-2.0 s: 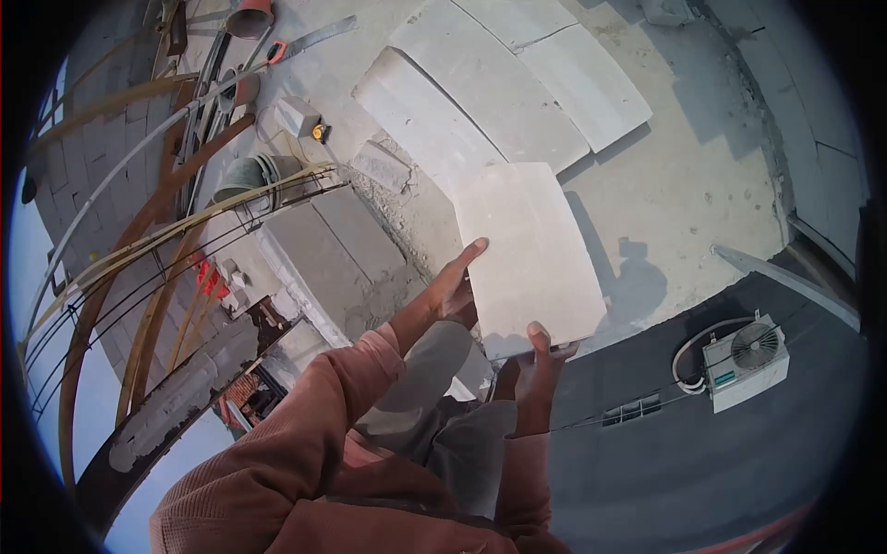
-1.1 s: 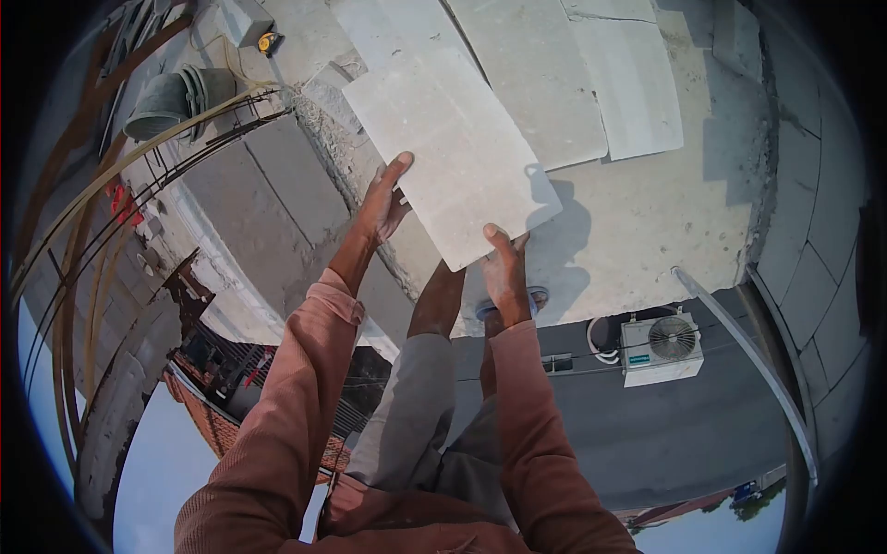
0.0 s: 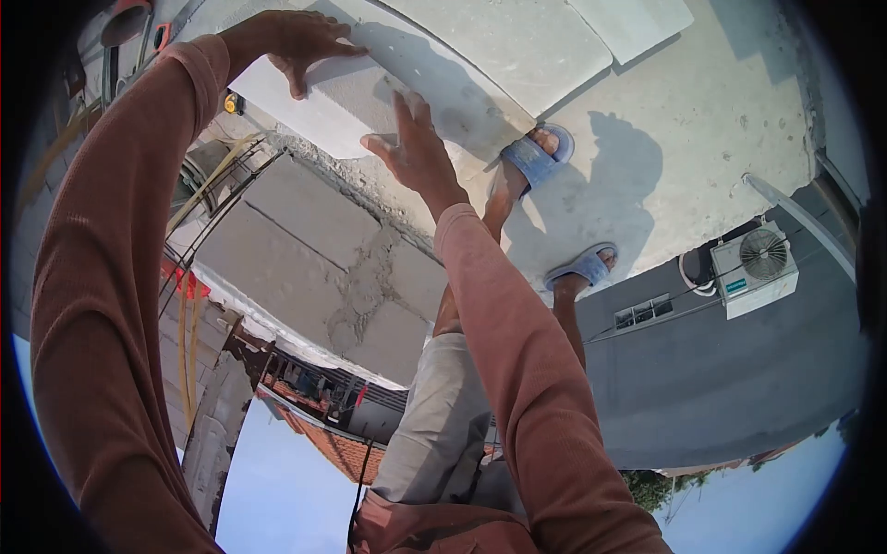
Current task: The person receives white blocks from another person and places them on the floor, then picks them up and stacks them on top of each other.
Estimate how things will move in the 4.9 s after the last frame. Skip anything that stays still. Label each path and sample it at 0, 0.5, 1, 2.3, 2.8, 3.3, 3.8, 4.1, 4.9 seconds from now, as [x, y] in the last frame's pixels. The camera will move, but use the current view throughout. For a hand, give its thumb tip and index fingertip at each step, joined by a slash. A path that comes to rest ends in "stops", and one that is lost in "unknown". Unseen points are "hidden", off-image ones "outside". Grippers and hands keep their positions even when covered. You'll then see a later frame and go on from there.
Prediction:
short white block: [322, 100] [336, 70] stops
short white block: hidden hidden [600, 326] [612, 378] [583, 307] [466, 162] [449, 148] [444, 128] [441, 122]
left hand: [294, 88]/[360, 42] [365, 29]/[343, 3] [620, 354]/[613, 325] [604, 344]/[589, 316] [434, 254]/[433, 240] [323, 159]/[366, 147] [284, 84]/[314, 64] [268, 72]/[296, 51] [328, 108]/[338, 113]
right hand: [370, 136]/[405, 89] [523, 188]/[544, 168] [599, 319]/[603, 321] [610, 391]/[622, 400] [594, 357]/[630, 327] [535, 186]/[534, 167] [529, 175]/[517, 159] [515, 149]/[510, 139] [511, 155]/[514, 147]

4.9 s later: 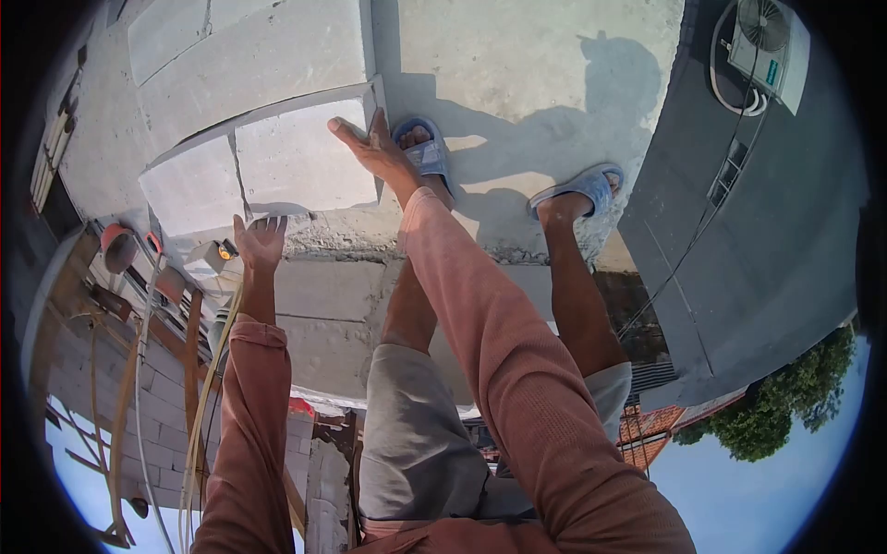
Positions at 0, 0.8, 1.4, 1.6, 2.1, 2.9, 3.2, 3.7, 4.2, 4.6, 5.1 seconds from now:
long white block: hidden [658, 159] [658, 159] [658, 159] [655, 183] [765, 329] [773, 450] hidden [97, 143] [218, 85] [191, 94]
left hand: [235, 213]/[258, 209] [703, 210]/[678, 193] unknown
right hand: [327, 130]/[377, 116] [654, 223]/[652, 222] [654, 204]/[630, 194] [654, 206]/[629, 196] [653, 200]/[646, 185] [738, 363]/[725, 338] [771, 450]/[753, 416] unknown

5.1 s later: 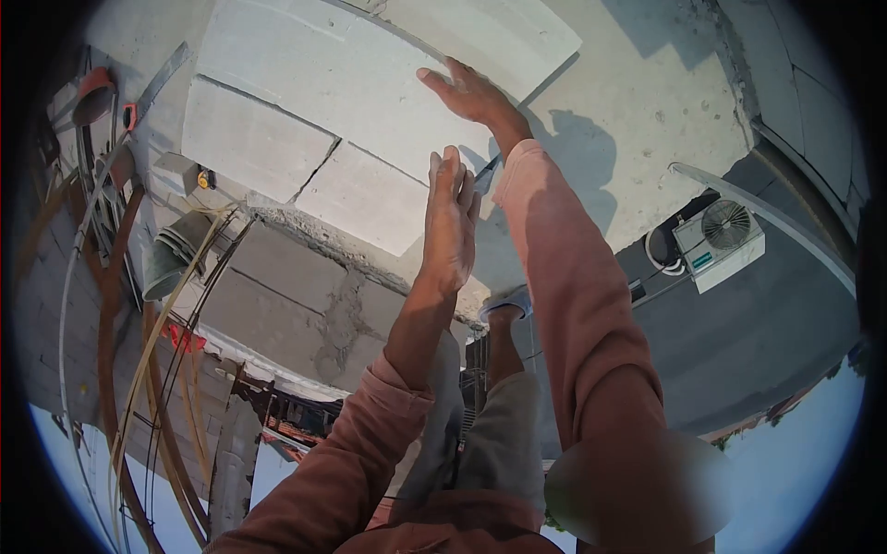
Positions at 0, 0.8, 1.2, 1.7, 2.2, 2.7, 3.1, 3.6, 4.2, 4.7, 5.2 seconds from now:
long off-white block: hidden hidden [535, 237] [535, 237] [535, 237] [535, 237] [540, 250] [526, 259] [524, 379] [567, 402] [596, 64]
left hand: [439, 164]/[444, 165] [561, 377]/[549, 352] [586, 382]/[575, 360] [607, 319]/[609, 298] [594, 299]/[594, 278] [596, 290]/[592, 272] [589, 295]/[582, 281] [573, 317]/[563, 309] [594, 431]/[580, 398] [590, 512]/[567, 465] outside/[367, 284]
right hand: [421, 71]/[450, 56] [551, 330]/[544, 319] [536, 351]/[528, 342] [539, 345]/[529, 333] [532, 325]/[523, 310] [537, 315]/[522, 298] [545, 318]/[543, 300] [539, 319]/[541, 308] [560, 446]/[549, 425] [619, 487]/[602, 465] unknown

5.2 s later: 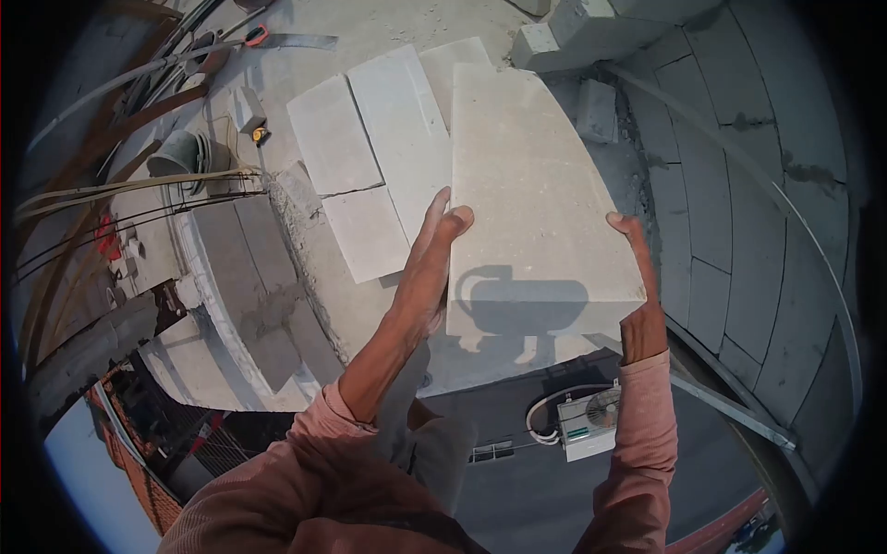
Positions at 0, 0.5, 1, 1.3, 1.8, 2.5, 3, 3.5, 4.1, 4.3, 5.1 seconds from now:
long off-white block: [534, 201] [515, 159] [491, 172] [484, 143] [510, 185] stops
long greyish-white block: hidden hidden hidden hidden hidden [460, 390] [460, 390] [460, 390] [452, 389] [458, 392] [440, 503]
left hand: [463, 217]/[448, 203] [483, 177]/[465, 168] [504, 202]/[482, 216] [518, 225]/[488, 228] [482, 327]/[467, 318] [489, 446]/[488, 431] [505, 429]/[514, 411] [497, 418]/[508, 403] [476, 416]/[479, 404] [471, 423]/[473, 410] [447, 518]/[453, 490]
right hand: [616, 220]/[583, 215] [554, 129]/[544, 144] [541, 155]/[541, 165] [537, 163]/[538, 168] [488, 298]/[485, 290] [417, 442]/[409, 430] [421, 437]/[416, 421] [432, 419]/[426, 404] [441, 410]/[445, 398] [440, 412]/[446, 402] [421, 520]/[418, 498]

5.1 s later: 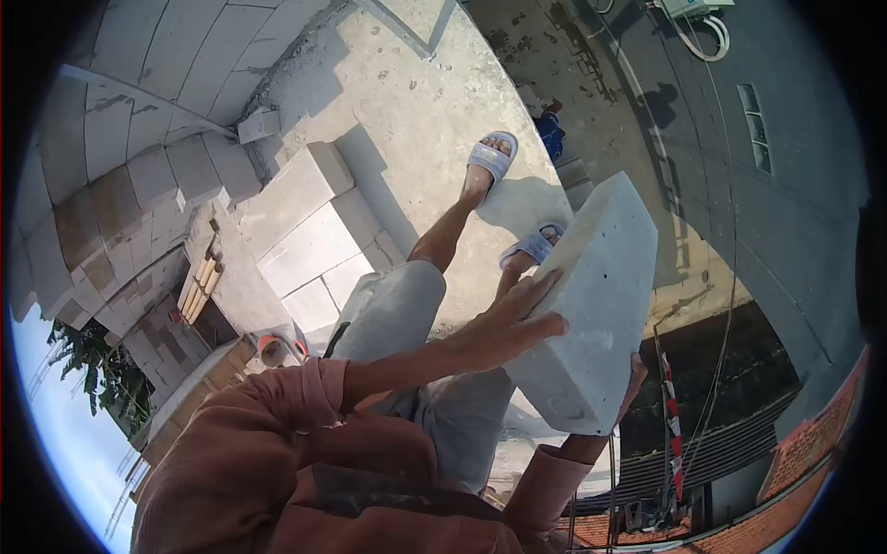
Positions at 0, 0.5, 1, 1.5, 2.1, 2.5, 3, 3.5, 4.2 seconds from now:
long greyish-white block: [589, 305] [293, 375] [216, 326] [269, 321] [302, 329] [282, 291] stops
left hand: [564, 327]/[550, 272] [234, 428]/[256, 382] [202, 370]/[214, 354] [275, 367]/[284, 351] [300, 353]/[313, 339] [287, 355]/[302, 354] [363, 350]/[376, 355] [393, 308]/[399, 316] [351, 200]/[347, 195]
right hand: [642, 355]/[615, 327] [342, 373]/[356, 349] [208, 309]/[219, 302] [262, 333]/[279, 304] [290, 324]/[306, 296] [345, 314]/[360, 305] [490, 291]/[496, 286] [570, 303]/[570, 298] [514, 233]/[515, 232]

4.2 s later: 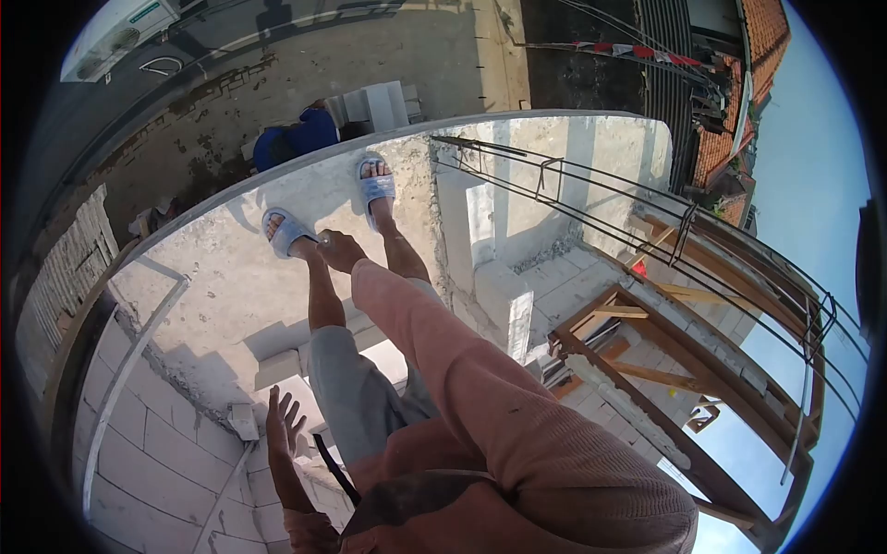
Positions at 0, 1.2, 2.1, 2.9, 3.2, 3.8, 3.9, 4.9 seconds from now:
left hand: [273, 393]/[277, 386] [378, 326]/[342, 340] [376, 320]/[339, 345] [343, 256]/[308, 264] [285, 130]/[262, 146] [270, 116]/[255, 131] [266, 115]/[253, 128] [278, 91]/[283, 103]
right hand: [319, 245]/[323, 239] [404, 199]/[405, 194] [394, 192]/[398, 187] [401, 145]/[399, 151] [387, 112]/[389, 121] [359, 99]/[364, 112] [358, 97]/[363, 111] [338, 88]/[327, 93]

